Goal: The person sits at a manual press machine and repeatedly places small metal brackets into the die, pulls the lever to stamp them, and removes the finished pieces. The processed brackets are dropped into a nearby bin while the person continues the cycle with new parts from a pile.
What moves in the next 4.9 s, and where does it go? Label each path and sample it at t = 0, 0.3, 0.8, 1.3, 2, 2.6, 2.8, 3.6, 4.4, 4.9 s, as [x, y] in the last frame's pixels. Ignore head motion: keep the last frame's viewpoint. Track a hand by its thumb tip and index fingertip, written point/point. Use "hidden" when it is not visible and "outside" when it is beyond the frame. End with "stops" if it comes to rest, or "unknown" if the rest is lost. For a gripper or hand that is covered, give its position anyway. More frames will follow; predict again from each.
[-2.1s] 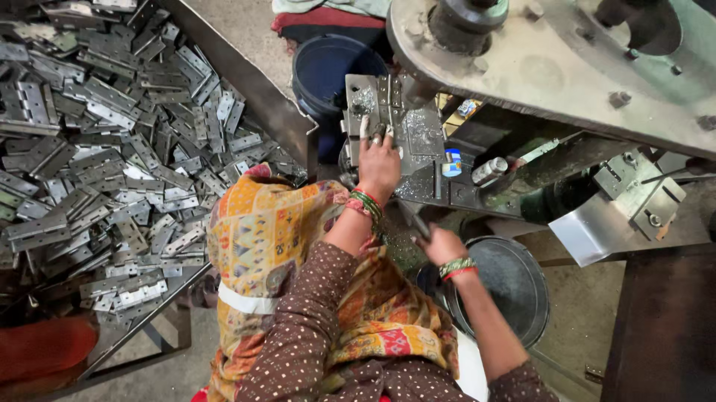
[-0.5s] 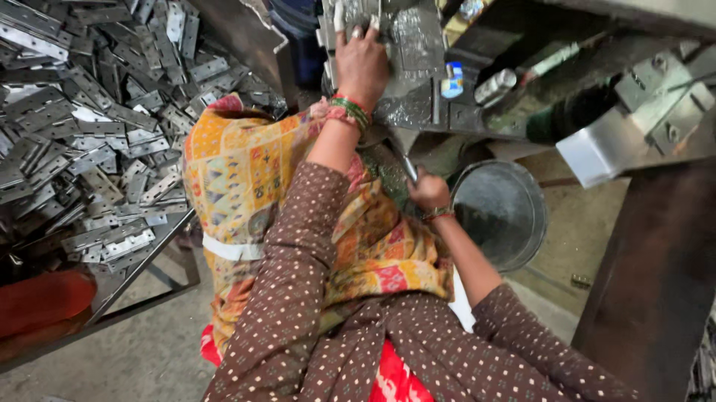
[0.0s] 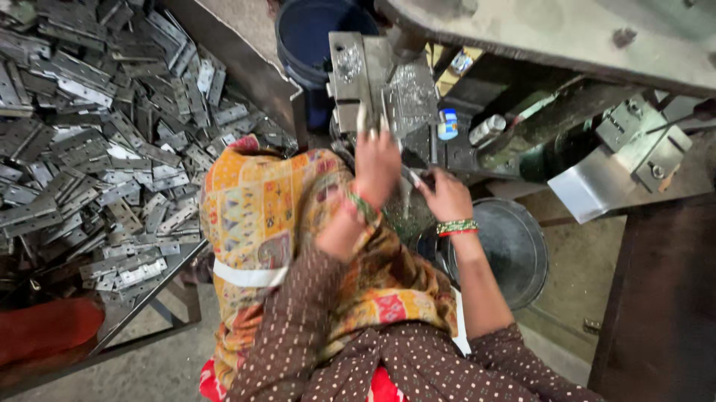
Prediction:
metal press lever: [417, 180] [419, 181] [418, 179] [412, 181] [409, 207] [413, 189] [413, 191] [410, 208] [419, 190] [419, 198]
steel hinge bracket: [375, 125] [373, 128] [373, 99] [364, 119] [367, 103] [371, 104] [373, 101] stops
left hand: [393, 150]/[389, 148] [391, 147]/[392, 131] [388, 119]/[388, 107] [383, 148]/[378, 135] [378, 127]/[380, 112] [385, 130]/[381, 124] [387, 122]/[381, 118] [385, 126]/[382, 124] [385, 138]/[382, 136] [383, 132]/[381, 131]
right hand: [416, 182]/[429, 173] [417, 184]/[431, 178] [418, 186]/[432, 180] [411, 189]/[421, 181] [403, 213]/[420, 210] [411, 204]/[427, 197] [409, 208]/[425, 201] [405, 220]/[418, 218] [413, 201]/[428, 194] [417, 208]/[429, 203]

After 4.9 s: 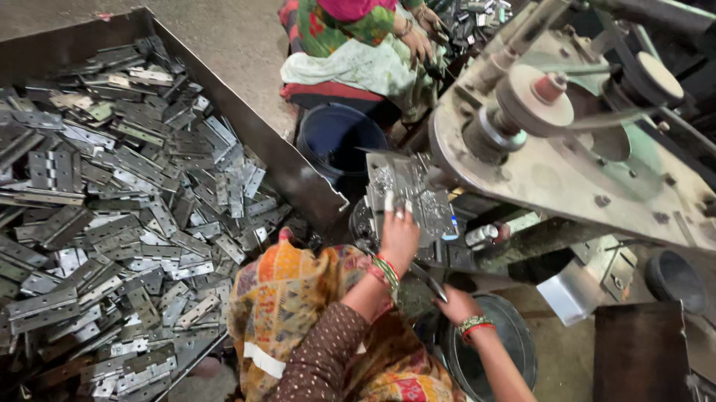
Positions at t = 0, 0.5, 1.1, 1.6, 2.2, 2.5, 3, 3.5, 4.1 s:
steel hinge bracket: [402, 202] [400, 202] [396, 198] [400, 184] stops
steel hinge bracket: hidden hidden hidden hidden hidden hidden [190, 193] [215, 210] [394, 223]
left hand: [413, 232]/[409, 230] [412, 231]/[409, 231] [408, 226]/[405, 224] [410, 225]/[406, 223] [372, 212]/[369, 202] [221, 210]/[202, 204] [218, 200]/[207, 188] [209, 224]/[199, 210] [396, 228]/[384, 213]
right hand: [434, 298]/[443, 293] [427, 311]/[436, 307] [427, 306]/[435, 303] [429, 304]/[441, 298] [422, 298]/[435, 290] [424, 291]/[440, 285] stops

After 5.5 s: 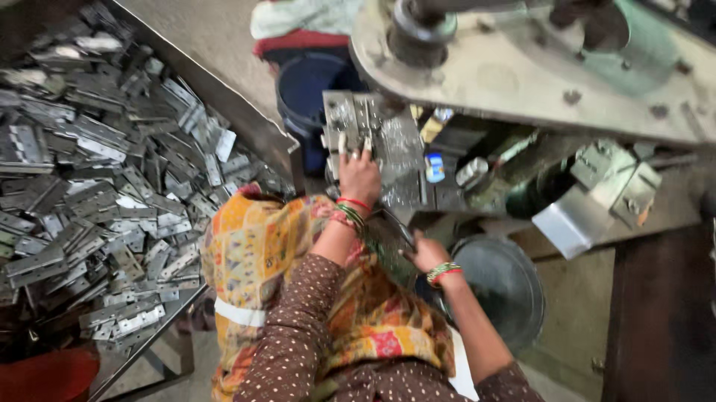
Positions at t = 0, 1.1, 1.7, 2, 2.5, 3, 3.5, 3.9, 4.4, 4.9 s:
steel hinge bracket: [359, 145] [366, 138] [367, 134] [365, 147] [366, 136] [367, 137] [367, 137] [367, 135] [365, 135] [365, 129]
right hand: [401, 246]/[415, 236] [406, 256]/[417, 247] [401, 254]/[411, 250] [405, 254]/[418, 245] [403, 252]/[417, 246] [406, 242]/[421, 235] [408, 243]/[423, 237] [406, 251]/[418, 247] [406, 245]/[423, 238] [405, 252]/[417, 251]

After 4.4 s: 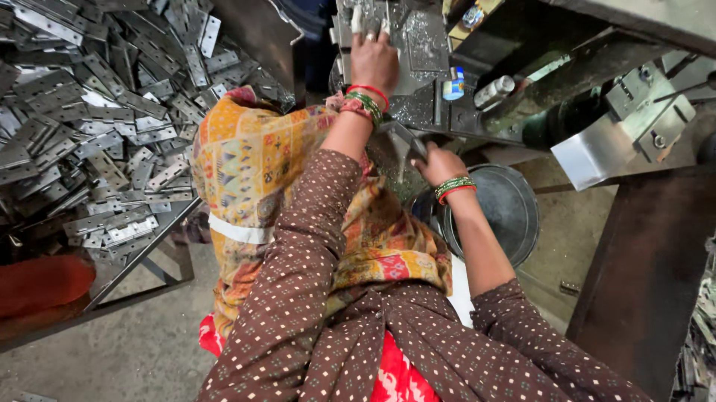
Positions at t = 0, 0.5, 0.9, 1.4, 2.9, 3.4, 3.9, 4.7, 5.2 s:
metal press lever: [417, 148] [415, 157] [414, 151] [435, 154] [435, 137] [424, 137] [414, 145] [409, 145] [424, 143]
steel hinge bracket: [374, 20] [374, 11] [374, 4] [376, 36] hidden hidden hidden hidden hidden
steel hinge bracket: hidden hidden hidden hidden hidden hidden hidden [203, 100] [172, 99]
right hand: [412, 163]/[431, 155] [408, 171]/[422, 170] [409, 168]/[422, 168] [427, 161]/[438, 145] [431, 143]/[442, 139] [429, 143]/[440, 142] [425, 145]/[440, 144] [422, 153]/[438, 156] [425, 151]/[440, 159]

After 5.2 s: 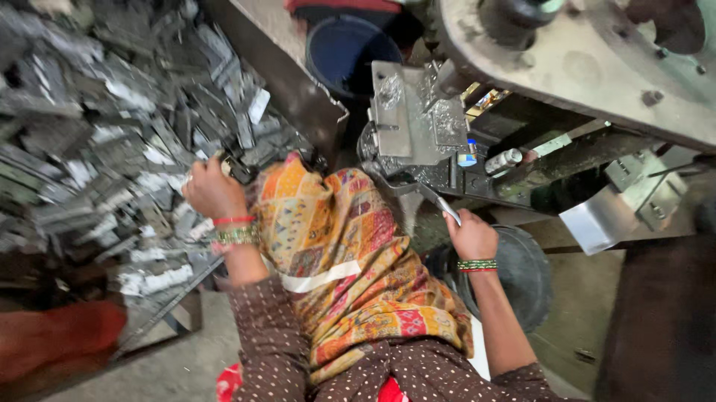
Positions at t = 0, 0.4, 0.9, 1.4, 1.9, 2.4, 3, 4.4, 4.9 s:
metal press lever: [446, 209] [464, 216] [471, 225] [479, 234] [487, 242] [460, 213] [467, 210] [444, 203] [443, 206]
steel hinge bracket: [224, 165] [367, 166] [457, 210] [453, 207] [463, 211] [434, 182] [387, 133] [396, 126] [400, 114]
left hand: [220, 170]/[218, 155] [356, 175]/[361, 156] [443, 210]/[451, 193] [438, 210]/[450, 195] [451, 245]/[473, 229] [432, 196]/[450, 183] [398, 159]/[395, 138] [411, 157]/[409, 156] [411, 137]/[408, 137]
right hand: [446, 214]/[460, 221] [448, 223]/[460, 201] [463, 219]/[460, 208] [462, 219]/[458, 208] [476, 212]/[470, 207] [460, 215]/[460, 203] [452, 216]/[458, 205] [440, 222]/[453, 219] [434, 219]/[450, 215]

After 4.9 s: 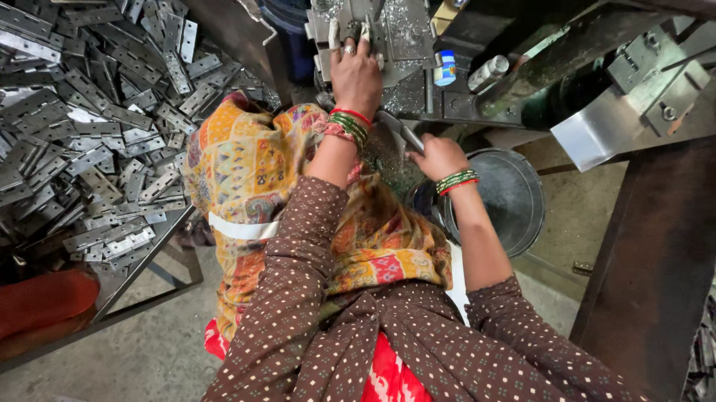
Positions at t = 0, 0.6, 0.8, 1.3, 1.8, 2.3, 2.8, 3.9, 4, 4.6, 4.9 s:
metal press lever: [411, 138] [408, 155] [406, 164] [407, 149] [410, 150] [403, 163] [419, 140] [406, 145] [403, 141] [398, 156] [397, 158]
steel hinge bracket: [356, 32] [352, 34] [349, 27] [348, 17] [350, 24] [355, 45] [361, 69] [354, 67] [360, 66] [349, 35] [345, 34]
left hand: [371, 61]/[369, 62] [376, 63]/[373, 66] [369, 55]/[367, 53] [361, 59]/[361, 61] [364, 45]/[364, 47] [362, 47]/[362, 51] [381, 105]/[381, 87] [374, 99]/[365, 82] [379, 99]/[370, 85] [370, 70]/[366, 69] [370, 70]/[366, 67]
right hand: [407, 156]/[425, 150] [404, 171]/[422, 167] [402, 176]/[418, 173] [403, 171]/[421, 168] [405, 166]/[422, 163] [400, 175]/[414, 173] [409, 144]/[423, 137] [403, 151]/[415, 143] [400, 148]/[414, 141] [399, 163]/[412, 157] [396, 171]/[411, 169]

